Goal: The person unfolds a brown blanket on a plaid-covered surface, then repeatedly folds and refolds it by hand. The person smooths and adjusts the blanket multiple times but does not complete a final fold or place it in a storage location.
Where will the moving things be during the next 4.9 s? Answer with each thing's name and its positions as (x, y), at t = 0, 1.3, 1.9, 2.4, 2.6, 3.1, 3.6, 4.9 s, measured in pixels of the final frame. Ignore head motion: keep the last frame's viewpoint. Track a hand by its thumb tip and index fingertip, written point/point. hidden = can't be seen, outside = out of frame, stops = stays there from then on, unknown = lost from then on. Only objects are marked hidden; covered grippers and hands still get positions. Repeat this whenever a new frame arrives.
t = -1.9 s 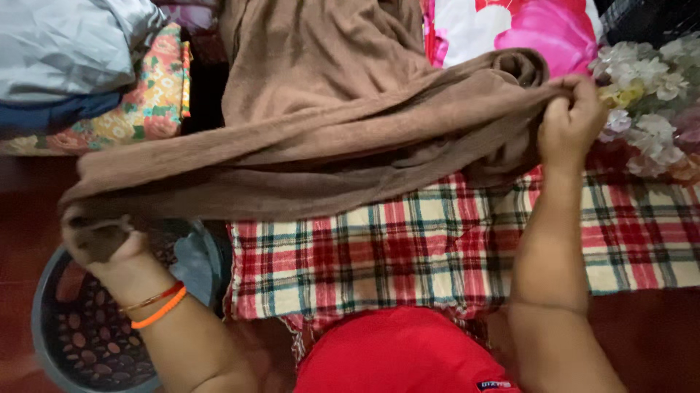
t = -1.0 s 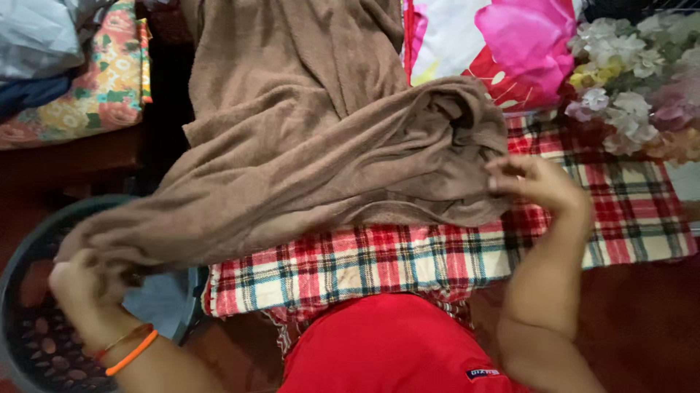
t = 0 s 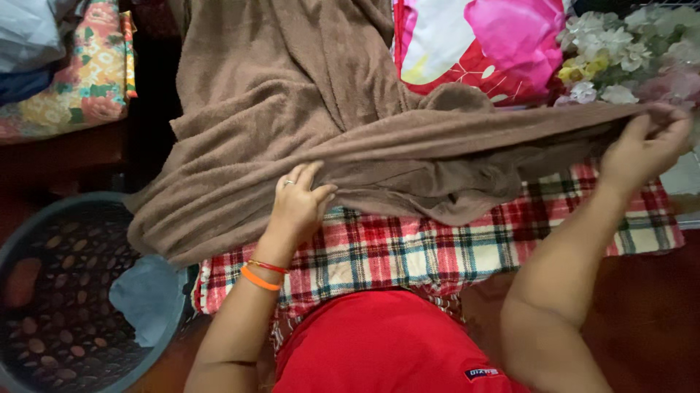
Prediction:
brown fleece blanket: (312, 126) (308, 124) (321, 115) (315, 111) (324, 111) (317, 149) (309, 149) (334, 128)
left hand: (331, 199)/(332, 190) (332, 209)/(326, 198) (256, 204)/(265, 191) (296, 189)/(303, 179) (281, 208)/(287, 201) (324, 272)/(335, 259) (333, 188)/(329, 184) (354, 204)/(353, 196)
right hand: (641, 127)/(653, 112) (493, 160)/(493, 141) (612, 145)/(632, 116) (537, 172)/(539, 154) (621, 162)/(626, 148) (484, 176)/(480, 148) (363, 134)/(370, 120) (501, 26)/(505, 10)

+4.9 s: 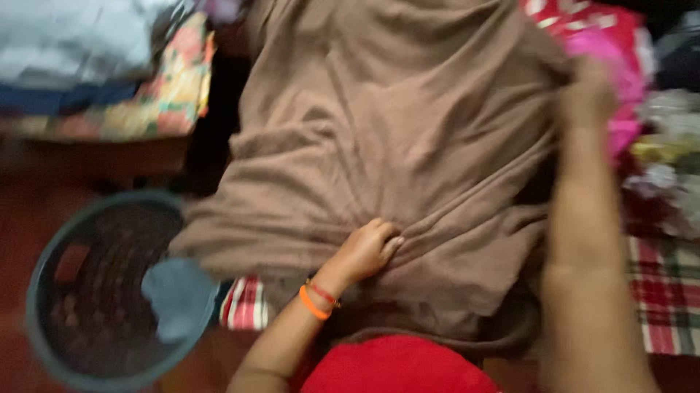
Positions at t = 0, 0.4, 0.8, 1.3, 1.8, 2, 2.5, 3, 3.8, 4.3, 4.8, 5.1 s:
brown fleece blanket: (388, 158) (405, 170) (401, 167) (400, 165) (406, 160) (410, 154) (405, 154) (394, 163) (423, 161) (422, 165) (416, 164) (408, 158)
left hand: (402, 240)/(401, 231) (331, 237)/(328, 220) (320, 279)/(327, 262) (323, 290)/(332, 286) (339, 303)/(343, 286) (300, 267)/(301, 261) (168, 262)/(160, 260) (77, 312)/(84, 291) (386, 303)/(386, 301) (307, 261)/(304, 243) (219, 243)/(224, 210) (178, 268)/(188, 246)
right hand: (579, 73)/(585, 57) (521, 163)/(526, 164) (385, 287)/(382, 265) (396, 326)/(383, 311) (432, 273)/(422, 265) (466, 246)/(455, 238) (485, 296)/(490, 283) (440, 299)/(427, 288) (391, 219)/(389, 208) (347, 287)/(325, 276) (355, 261)/(340, 249) (413, 178)/(415, 163)

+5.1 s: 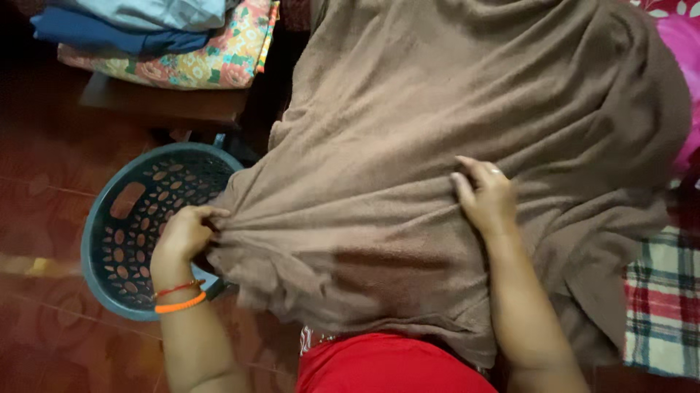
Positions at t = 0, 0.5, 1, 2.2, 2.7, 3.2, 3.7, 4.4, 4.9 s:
brown fleece blanket: (454, 153) (455, 156) (455, 149) (452, 154) (422, 167) (439, 173) (439, 170) (440, 165) (444, 171)
left hand: (214, 226)/(225, 207) (306, 113)/(290, 126) (291, 84)/(285, 82) (431, 225)/(435, 177) (462, 314)/(476, 293) (458, 326)/(478, 325) (449, 333)/(445, 328) (441, 318)/(451, 280) (452, 354)/(478, 350)
right hand: (455, 174)/(460, 159) (472, 179)/(478, 172) (470, 179)/(476, 172) (549, 196)/(559, 183) (584, 272)/(589, 234) outside (670, 288)/outside (675, 285)/outside outside

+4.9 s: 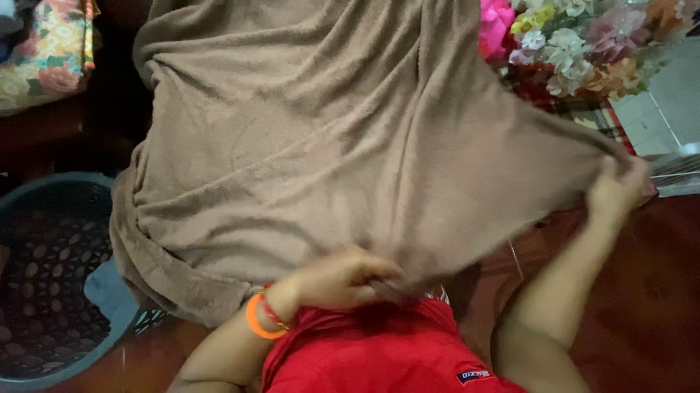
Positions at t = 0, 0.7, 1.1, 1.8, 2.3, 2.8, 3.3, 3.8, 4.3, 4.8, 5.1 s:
brown fleece blanket: (328, 131) (313, 124) (313, 113) (322, 108) (315, 112) (325, 119) (314, 126) (313, 111) (309, 105) (304, 98) (315, 106)
left hand: (380, 294)/(400, 281) (383, 215)/(387, 196) (334, 247)/(332, 227) (97, 301)/(92, 288) outside (170, 254)/(173, 237) (279, 250)/(279, 234) (194, 217)/(195, 204) (218, 204)/(214, 179) (240, 190)/(229, 183) (201, 252)/(200, 228)
right hand: (609, 162)/(627, 156) (446, 189)/(449, 165) (435, 175)/(421, 158) (485, 143)/(479, 128) (465, 158)/(464, 145) (534, 100)/(534, 95) (475, 146)/(498, 124) (580, 104)/(578, 99) (521, 51)/(517, 47) (519, 69)/(528, 61) (617, 113)/(623, 101)

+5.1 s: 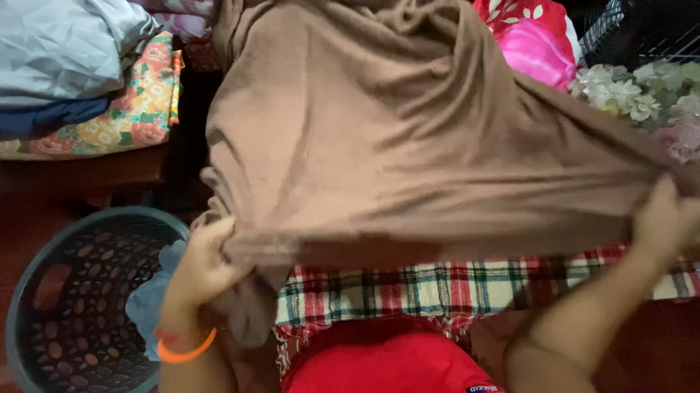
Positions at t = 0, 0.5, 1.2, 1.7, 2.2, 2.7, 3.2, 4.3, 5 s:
brown fleece blanket: (366, 147) (363, 154) (366, 161) (365, 154) (364, 153) (366, 152) (363, 150) (371, 158) (377, 161)
left hand: (252, 261)/(255, 240) (291, 214)/(284, 202) (302, 211)/(298, 200) (297, 214)/(293, 201) (302, 213)/(294, 203) (297, 212)/(294, 171) (297, 207)/(301, 189) (303, 231)/(308, 215) (237, 200)/(198, 196)
right hand: (661, 185)/(667, 175) (549, 158)/(548, 144) (478, 153)/(492, 149) (478, 156)/(488, 151) (477, 156)/(488, 149) (477, 138)/(486, 139) (455, 129)/(499, 102) (450, 167)/(440, 152) (415, 179)/(421, 174)

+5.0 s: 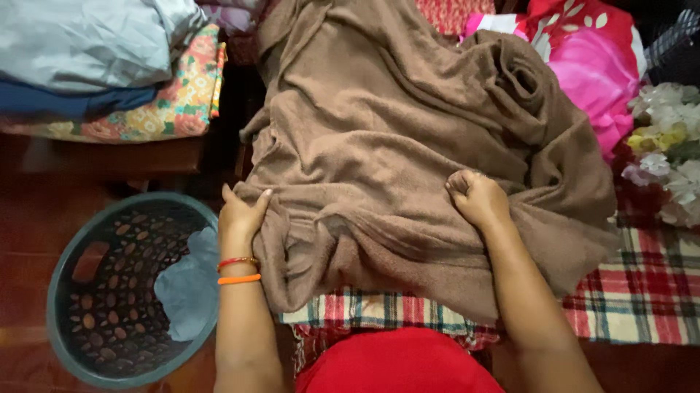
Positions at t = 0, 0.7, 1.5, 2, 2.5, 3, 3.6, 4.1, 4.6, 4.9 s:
brown fleece blanket: (410, 164) (408, 164) (413, 167) (408, 158) (416, 162) (410, 162) (386, 162) (399, 164) stops
left hand: (267, 193)/(231, 186) (234, 214)/(214, 205) (257, 170)/(250, 181) (255, 159)/(249, 170) (264, 163)/(270, 183) (243, 172)/(246, 176) (112, 245)/(107, 256) (344, 260)/(348, 213) (343, 261)/(349, 247) (336, 206)/(331, 186)
right hand: (449, 185)/(454, 181) (452, 183)/(460, 179) (451, 187)/(458, 182) (564, 138)/(594, 121) (547, 159)/(588, 142) (555, 157)/(586, 149) (601, 136)/(615, 136) (477, 197)/(478, 182) (477, 184)/(487, 173) (493, 166)/(495, 158)

